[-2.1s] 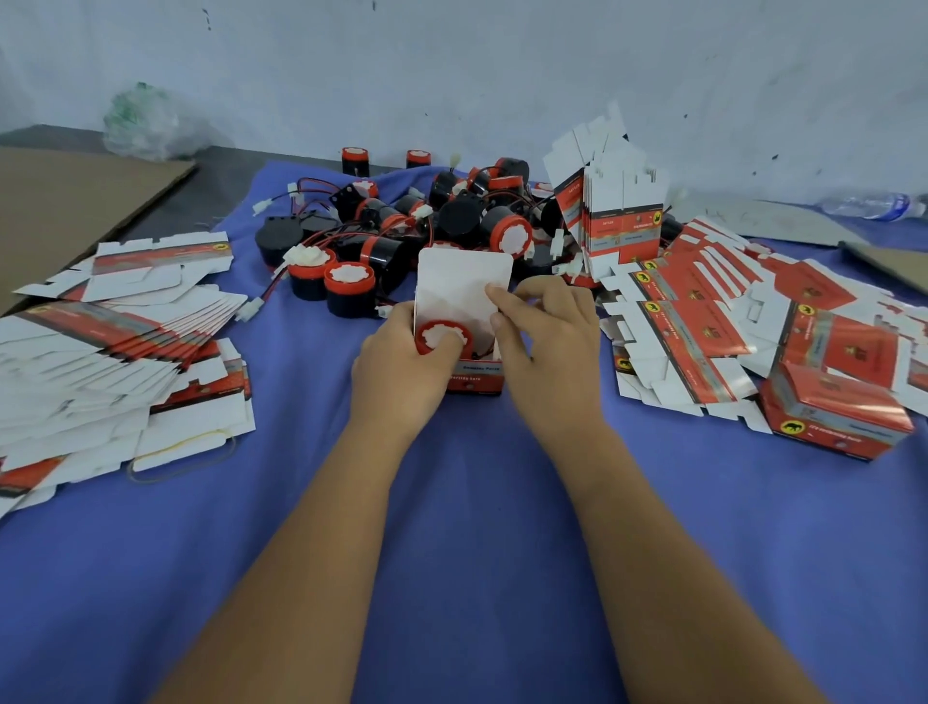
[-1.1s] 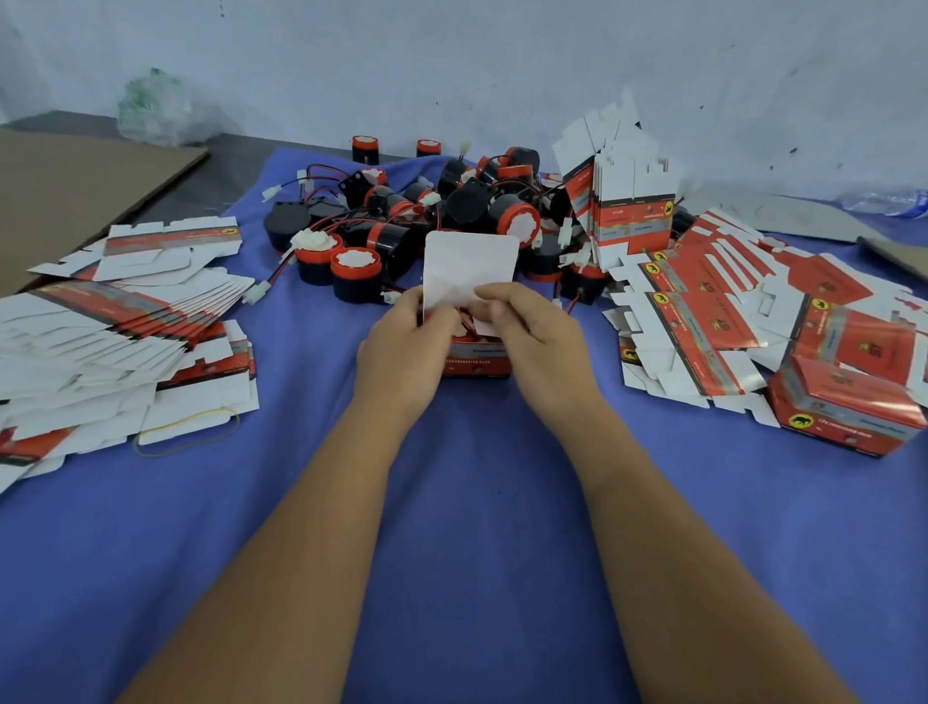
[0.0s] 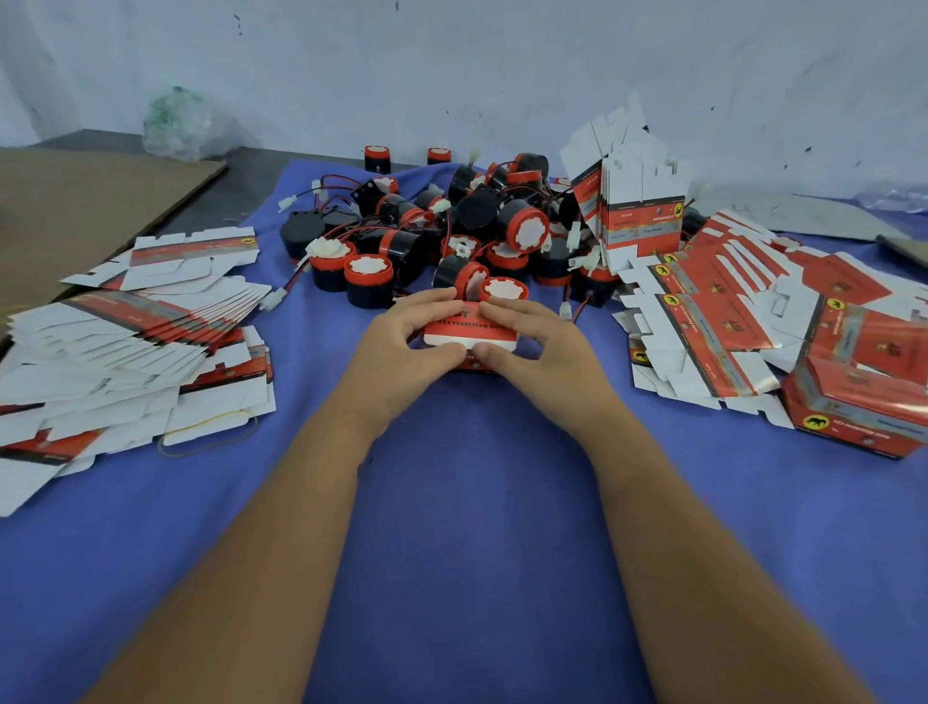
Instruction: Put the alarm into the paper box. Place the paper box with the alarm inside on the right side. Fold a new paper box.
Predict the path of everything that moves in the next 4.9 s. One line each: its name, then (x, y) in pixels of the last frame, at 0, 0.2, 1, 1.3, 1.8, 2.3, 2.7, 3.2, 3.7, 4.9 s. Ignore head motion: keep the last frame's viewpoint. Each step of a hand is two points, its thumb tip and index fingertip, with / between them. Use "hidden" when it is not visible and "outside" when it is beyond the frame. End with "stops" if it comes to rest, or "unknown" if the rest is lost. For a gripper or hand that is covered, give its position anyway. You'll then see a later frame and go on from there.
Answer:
red paper box: (470, 337) (469, 336) (468, 338) (467, 335) (473, 335) (806, 339) (858, 399) stops
red paper box: (710, 340) (710, 340) (710, 340) (710, 340) (710, 340) (710, 340) (710, 340) (688, 308) (434, 269) (430, 289)
left hand: (461, 345)/(474, 302) (457, 344)/(471, 298) (461, 340)/(470, 304) (455, 345)/(464, 315) (435, 348)/(465, 313) (551, 348)/(592, 347) (555, 377)/(593, 379) (512, 346)/(539, 329) (407, 312)/(375, 247) (415, 281)/(420, 260)
right hand: (477, 346)/(480, 304) (475, 343)/(480, 304) (486, 332)/(487, 337) (474, 342)/(499, 349) (467, 360)/(495, 328) (783, 309)/(863, 341) (754, 328)/(824, 295) (638, 307)/(635, 329) (487, 338)/(491, 280) (452, 376)/(462, 273)

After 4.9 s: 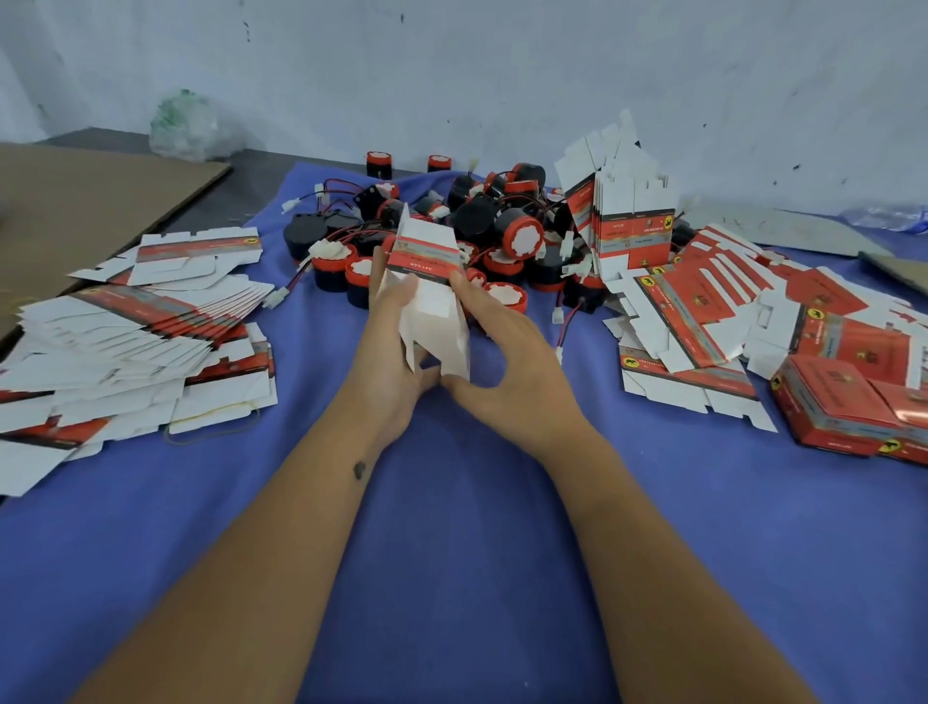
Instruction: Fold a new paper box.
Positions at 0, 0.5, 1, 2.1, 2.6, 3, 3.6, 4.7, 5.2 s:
red paper box: (429, 290) (504, 280) (477, 317) (464, 324) (470, 312) (467, 312) (473, 331) (471, 319) (456, 295)
left hand: (415, 282)/(420, 263) (505, 369)/(471, 266) (491, 336)/(476, 283) (409, 270)/(446, 247) (441, 277)/(469, 263) (444, 297)/(459, 263) (439, 293)/(460, 293) (454, 315)/(460, 275) (406, 263)/(415, 232)
right hand: (448, 373)/(460, 275) (541, 296)/(534, 259) (500, 326)/(484, 291) (475, 314)/(487, 286) (481, 302)/(486, 282) (473, 293)/(474, 275) (501, 303)/(490, 299) (506, 280)/(482, 263) (478, 308)/(486, 268)

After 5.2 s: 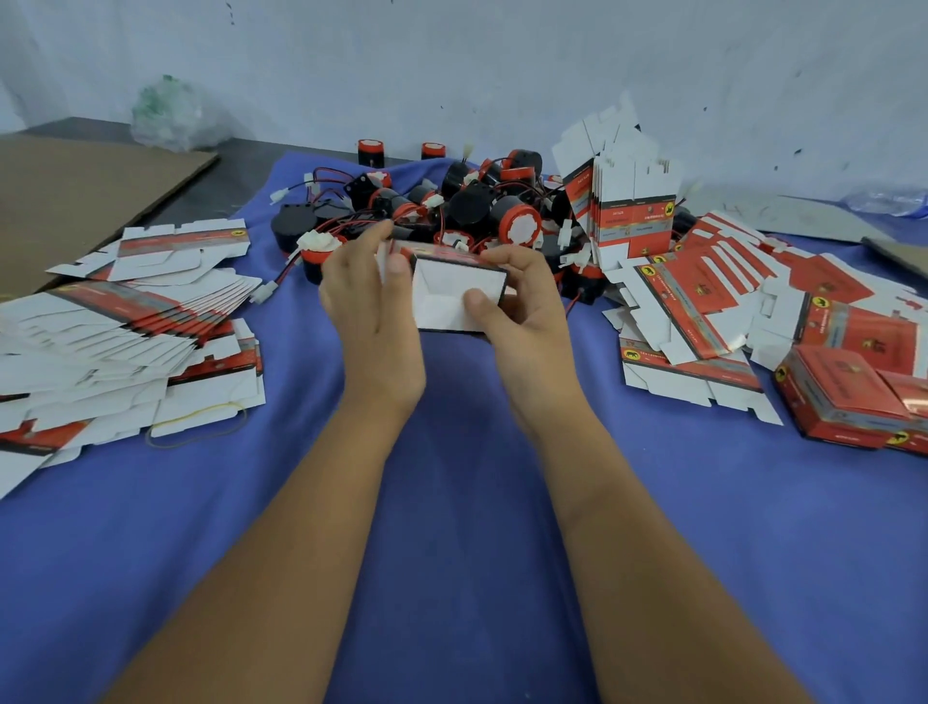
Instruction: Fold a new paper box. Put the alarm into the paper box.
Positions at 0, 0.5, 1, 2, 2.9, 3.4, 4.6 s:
red paper box: (450, 287) (355, 263) (346, 254) (378, 257) (434, 264) (347, 239) (437, 305)
black and red alarm: hidden (504, 299) (477, 311) (547, 274) (577, 228) (543, 261) (473, 284)
left hand: (396, 254)/(405, 222) (361, 259)/(336, 258) (323, 253)/(335, 267) (353, 255)/(357, 270) (415, 257)/(432, 264) (359, 239)/(325, 256) (459, 342)/(428, 289)
right hand: (473, 300)/(481, 259) (538, 304)/(558, 258) (498, 320)/(493, 259) (571, 273)/(545, 265) (551, 265)/(612, 213) (519, 282)/(568, 241) (449, 305)/(496, 238)

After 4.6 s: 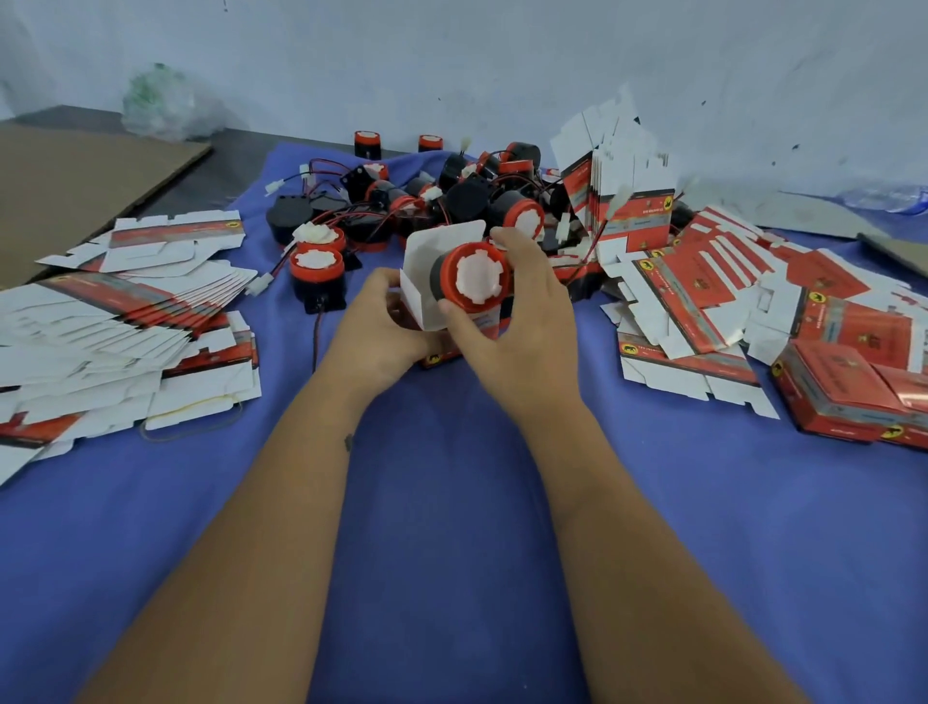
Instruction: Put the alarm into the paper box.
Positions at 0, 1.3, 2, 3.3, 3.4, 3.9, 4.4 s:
red paper box: (435, 298) (444, 305) (405, 291) (379, 263) (380, 264) (384, 264) (403, 293)
black and red alarm: (471, 276) (427, 302) (387, 290) hidden hidden hidden (382, 285)
left hand: (457, 336)/(426, 281) (435, 288)/(423, 261) (392, 276)/(365, 248) (458, 297)/(470, 255) (458, 292)/(467, 271) (464, 301)/(471, 285) (386, 274)/(367, 253)
right hand: (448, 298)/(495, 230) (499, 275)/(522, 210) (582, 277)/(564, 261) (539, 278)/(534, 255) (534, 278)/(526, 260) (576, 262)/(625, 224) (477, 289)/(469, 307)

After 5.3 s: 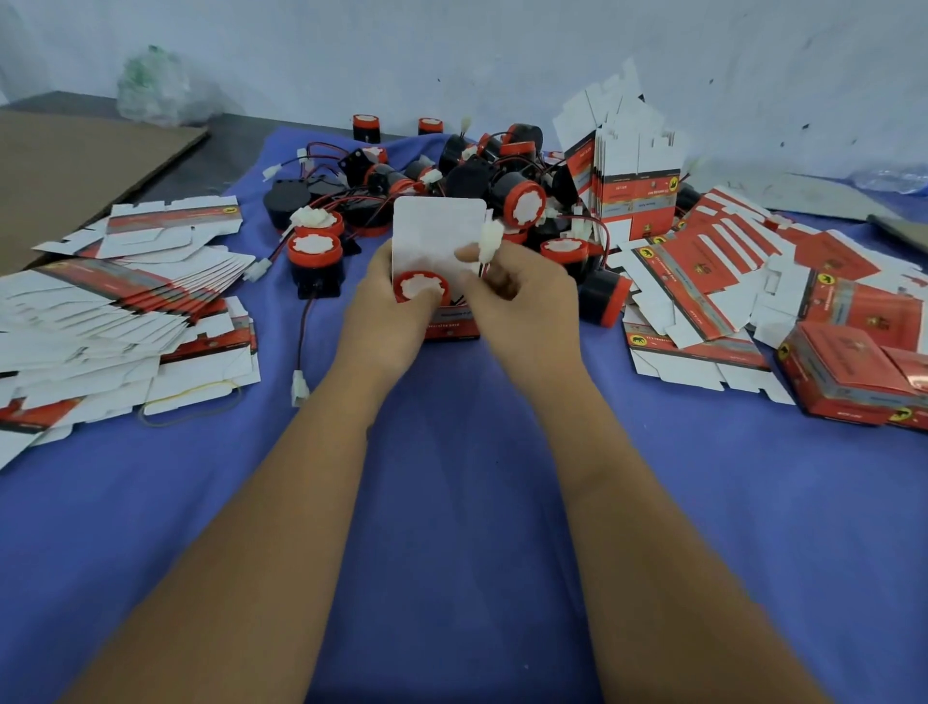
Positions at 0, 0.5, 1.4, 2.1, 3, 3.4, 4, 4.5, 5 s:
red paper box: (442, 287) (456, 300) stops
black and red alarm: (420, 289) (434, 299) (436, 296) (443, 297) (434, 297) (441, 302) hidden hidden hidden
left hand: (433, 283)/(418, 239) (442, 293)/(441, 252) (449, 290)/(434, 245) (439, 270)/(431, 258) (479, 286)/(440, 258) (425, 276)/(452, 251) (449, 301)/(452, 267) (448, 285)/(458, 271) (451, 317)/(456, 281)
right hand: (466, 272)/(460, 276) (500, 232)/(471, 232) (496, 294)/(478, 256) (478, 284)/(478, 263) (480, 282)/(475, 264) (473, 291)/(515, 247) (464, 308)/(471, 269) (479, 290)/(475, 274) (487, 300)/(485, 295)

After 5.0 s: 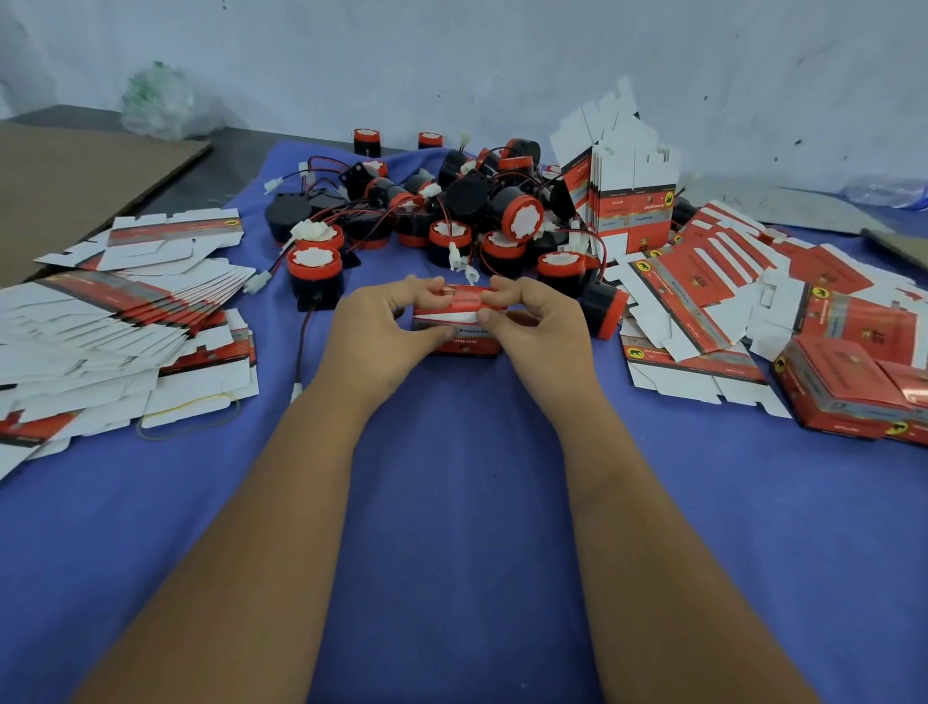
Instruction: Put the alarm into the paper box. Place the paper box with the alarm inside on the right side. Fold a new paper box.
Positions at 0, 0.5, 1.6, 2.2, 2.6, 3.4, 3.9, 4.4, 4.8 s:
red paper box: (457, 319) (461, 314) (812, 313) stops
red paper box: (692, 298) (692, 298) (692, 298) (659, 297) (662, 196) (447, 260) (424, 267) (411, 283) (465, 298)
left hand: (449, 330)/(454, 295) (443, 318)/(444, 297) (549, 345)/(583, 342) (490, 315)/(521, 316) (490, 311)/(519, 324) (431, 262)/(398, 231) (419, 237)/(445, 241) (366, 259)/(430, 247) (458, 319)/(442, 202)
right hand: (485, 313)/(483, 309) (472, 341)/(485, 323) (643, 283)/(669, 244) (623, 327)/(665, 322) (705, 251)/(685, 252) (514, 282)/(516, 239) (416, 333)/(440, 231) (440, 330)/(448, 252) (515, 289)/(490, 266)

